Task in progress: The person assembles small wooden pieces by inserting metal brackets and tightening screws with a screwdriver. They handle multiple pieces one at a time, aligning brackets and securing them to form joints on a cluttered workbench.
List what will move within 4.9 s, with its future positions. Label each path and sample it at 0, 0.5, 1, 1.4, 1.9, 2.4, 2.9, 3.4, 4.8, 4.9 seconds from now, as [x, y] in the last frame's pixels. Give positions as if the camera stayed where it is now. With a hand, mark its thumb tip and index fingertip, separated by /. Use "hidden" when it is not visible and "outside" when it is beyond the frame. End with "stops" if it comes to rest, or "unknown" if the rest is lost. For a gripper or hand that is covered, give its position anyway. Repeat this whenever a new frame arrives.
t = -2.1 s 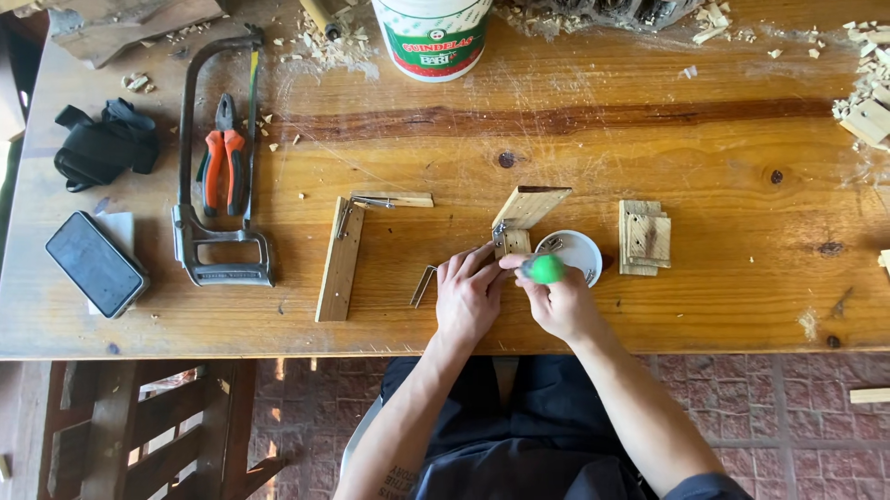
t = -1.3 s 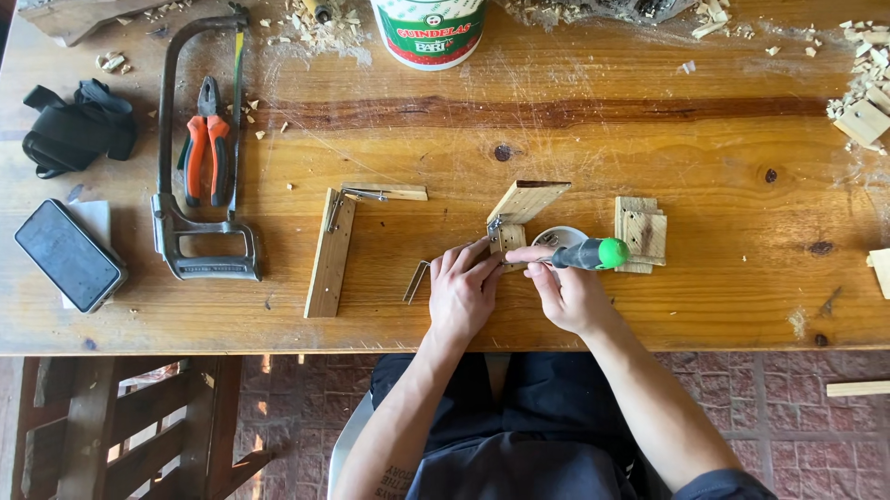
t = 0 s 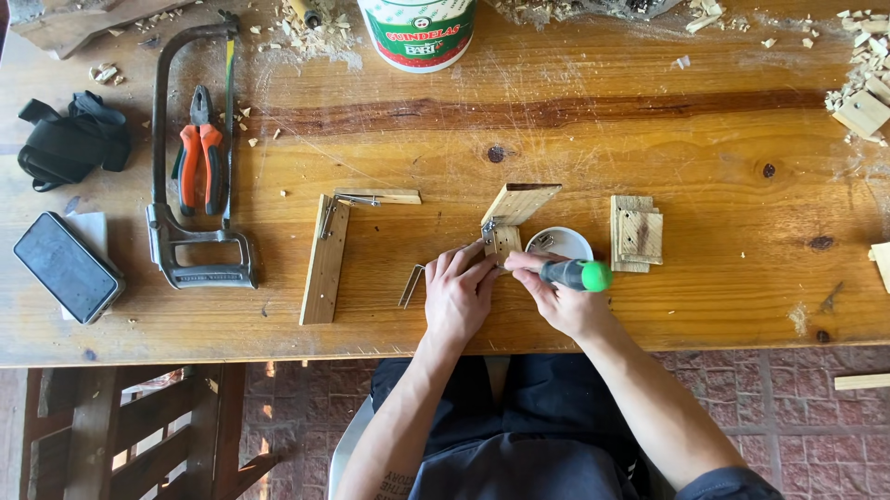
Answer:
green and black screwdriver: [562, 272] [542, 277] [558, 267] [561, 258] [550, 260] [560, 250] [577, 239] stops
left hand: [499, 271]/[497, 259] [501, 269]/[498, 259] [500, 270]/[498, 258] [500, 270]/[498, 258] [498, 271]/[498, 259] [498, 271]/[496, 259] [497, 271]/[493, 259] [497, 271]/[494, 263] [486, 250]/[486, 235] [491, 249]/[489, 239]
right hand: [518, 267]/[506, 253] [503, 274]/[510, 263] [515, 266]/[509, 256] [520, 264]/[505, 247] [520, 263]/[511, 257] [520, 262]/[518, 253] [537, 246]/[536, 240] stops

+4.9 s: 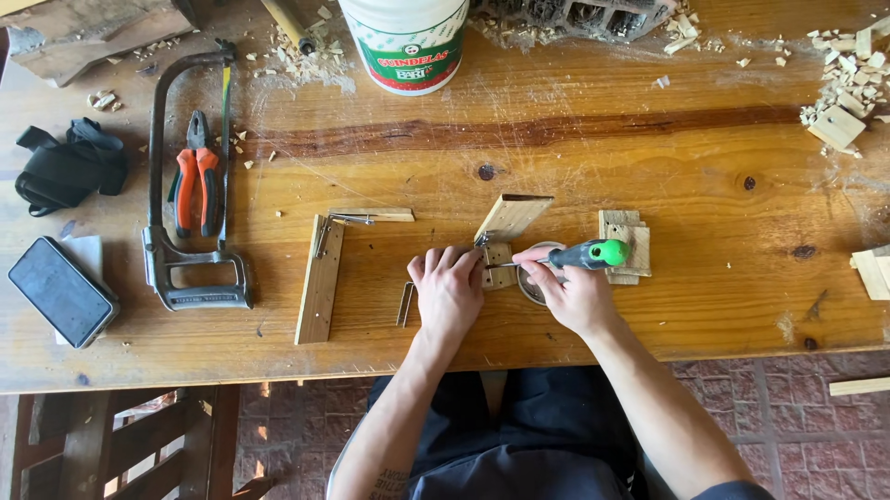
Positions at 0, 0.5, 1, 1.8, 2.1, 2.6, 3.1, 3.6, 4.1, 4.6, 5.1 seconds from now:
green and black screwdriver: [560, 257] [552, 251] [540, 251] [529, 248] [536, 255] [532, 253] [532, 239] [541, 240] [555, 246] stops
long wooden plank with holes: [513, 217] [517, 227] [516, 235] [513, 231] [513, 229] [513, 228] [513, 228] stops
short wooden block with holes: [499, 265] [493, 281] [484, 282] [486, 284] [487, 284] [489, 284] [490, 282] [491, 283] [493, 282] [497, 283] [501, 282]
left hand: [482, 265]/[480, 255] [488, 276]/[485, 268] [488, 278]/[485, 267] [488, 277]/[486, 266] [488, 276]/[485, 265] [487, 277]/[485, 265] [488, 277]/[484, 266] [488, 276]/[484, 265] [486, 277]/[477, 265] [489, 273]/[479, 271] [499, 277]/[474, 280]
right hand: [521, 260]/[518, 255] [512, 260]/[513, 254] [504, 258]/[507, 255] [503, 259]/[504, 252] [497, 260]/[502, 257] [497, 260]/[502, 246] [512, 255]/[511, 244] [518, 252]/[504, 237] [531, 256]/[522, 250] stops

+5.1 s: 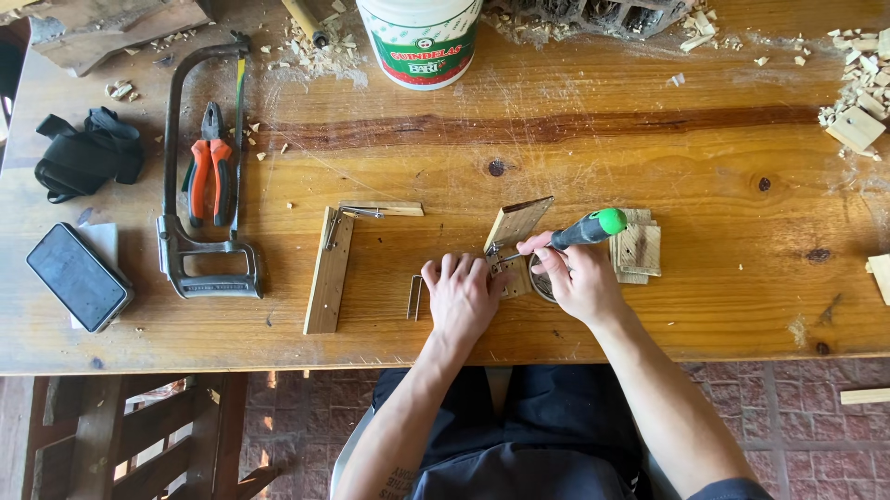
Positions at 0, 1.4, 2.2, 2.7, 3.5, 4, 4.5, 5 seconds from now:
green and black screwdriver: [562, 239] [585, 241] [545, 248] [566, 252] [673, 250] [590, 270] [580, 263] [564, 254]
long wooden plank with holes: [517, 222] [526, 217] [525, 288] [529, 288] [507, 301] stops
metal L-bracket: [492, 251] [492, 245] [508, 275] [506, 247] [508, 254] [503, 248] stops
left hand: [509, 274]/[483, 277] [489, 248]/[489, 237] [501, 275]/[504, 268] [513, 267]/[500, 230] [506, 266]/[491, 245] [519, 283]/[512, 271] stops
right hand: [538, 248]/[530, 244] [554, 252]/[543, 247] [560, 278]/[559, 275] [551, 284]/[551, 283] [628, 264]/[619, 244] [540, 267]/[541, 264] [538, 265]/[532, 261] [529, 264]/[532, 255]

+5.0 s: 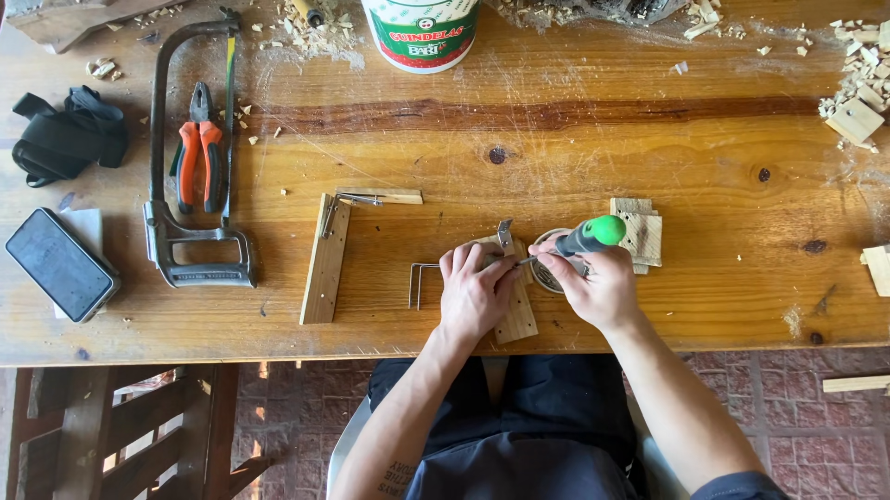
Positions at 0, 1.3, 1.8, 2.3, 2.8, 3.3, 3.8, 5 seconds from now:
green and black screwdriver: [569, 243] [571, 238] [575, 251] [583, 241] [610, 229] [608, 226] [621, 226] [636, 206]
left hand: [519, 271]/[515, 261] [519, 274]/[516, 262] [519, 273]/[516, 263] [518, 275]/[516, 263] [518, 275]/[512, 264] [542, 278]/[542, 267] [505, 253]/[504, 239] [508, 233]/[504, 208]
right hand: [533, 253]/[536, 243] [536, 255]/[532, 239] [535, 256]/[532, 245] [542, 253]/[539, 240] [560, 237]/[556, 230] [560, 237]/[554, 233] [564, 238]/[562, 229] [625, 238]/[626, 230]

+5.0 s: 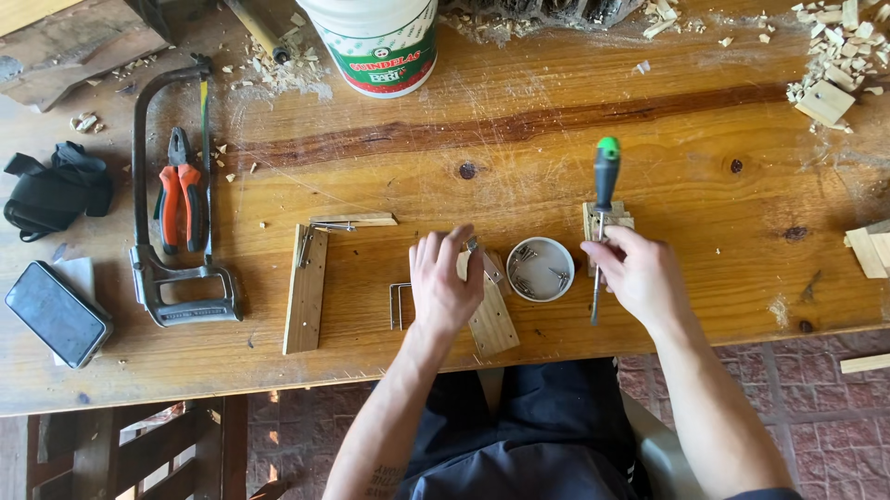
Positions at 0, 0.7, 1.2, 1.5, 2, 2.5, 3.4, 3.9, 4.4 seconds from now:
green and black screwdriver: [602, 211] [561, 232] stops
long wooden plank with holes: [487, 306] [482, 304] [482, 304] [482, 304] [482, 304] [482, 296] [495, 285] [613, 241] [619, 229]
metal L-bracket: [480, 256] [464, 263] [433, 289] [403, 293] [399, 289] stops
left hand: [478, 248]/[471, 226] [445, 291]/[443, 295] [431, 327]/[425, 329] [403, 329]/[389, 332] [394, 317]/[388, 306] [478, 327]/[464, 295] [488, 293]/[467, 261] [598, 248]/[585, 214] [609, 241]/[589, 205]
right hand: [594, 244]/[596, 235] [562, 258]/[566, 249] [473, 293]/[467, 290] [439, 297]/[438, 297] [425, 292]/[431, 284] [492, 305]/[496, 294] [517, 312]/[533, 281] [626, 264]/[639, 239] [636, 246]/[653, 222]

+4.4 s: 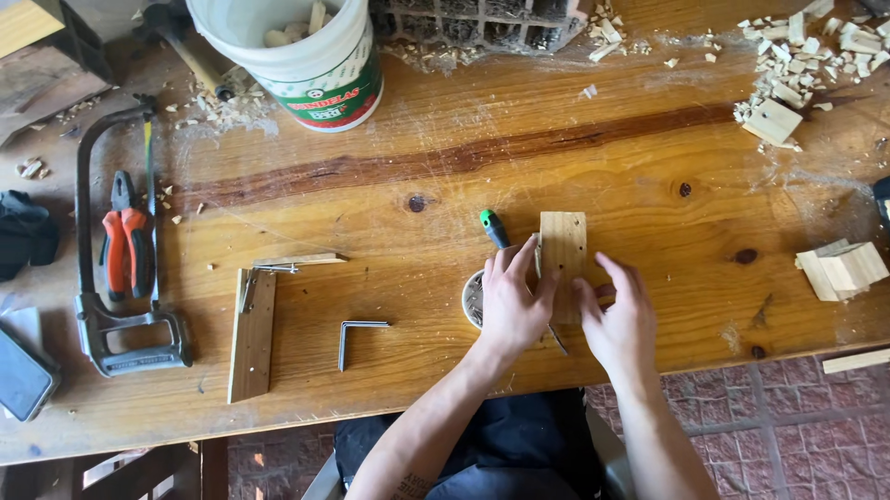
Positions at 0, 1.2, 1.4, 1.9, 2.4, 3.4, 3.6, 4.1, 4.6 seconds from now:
green and black screwdriver: [501, 240] [501, 240] [501, 240] [501, 240] [501, 240] [512, 261] [515, 259] [531, 268] [491, 260]
L-shaped wooden assembly with brackets: [254, 307] [276, 293] [314, 289] [402, 326] [421, 301] stops
left hand: [555, 276]/[535, 239] [254, 374]/[253, 349] [265, 363]/[256, 345] [384, 305]/[376, 293] [365, 333]/[358, 324] [437, 325]/[441, 317] stops
right hand: [582, 280]/[599, 254] [309, 283]/[297, 271] [367, 286]/[366, 271] [422, 309]/[434, 298] [438, 290]/[442, 288] [513, 323]/[520, 314] [543, 339]/[555, 329] [526, 325]/[535, 312] [510, 325]/[518, 318]

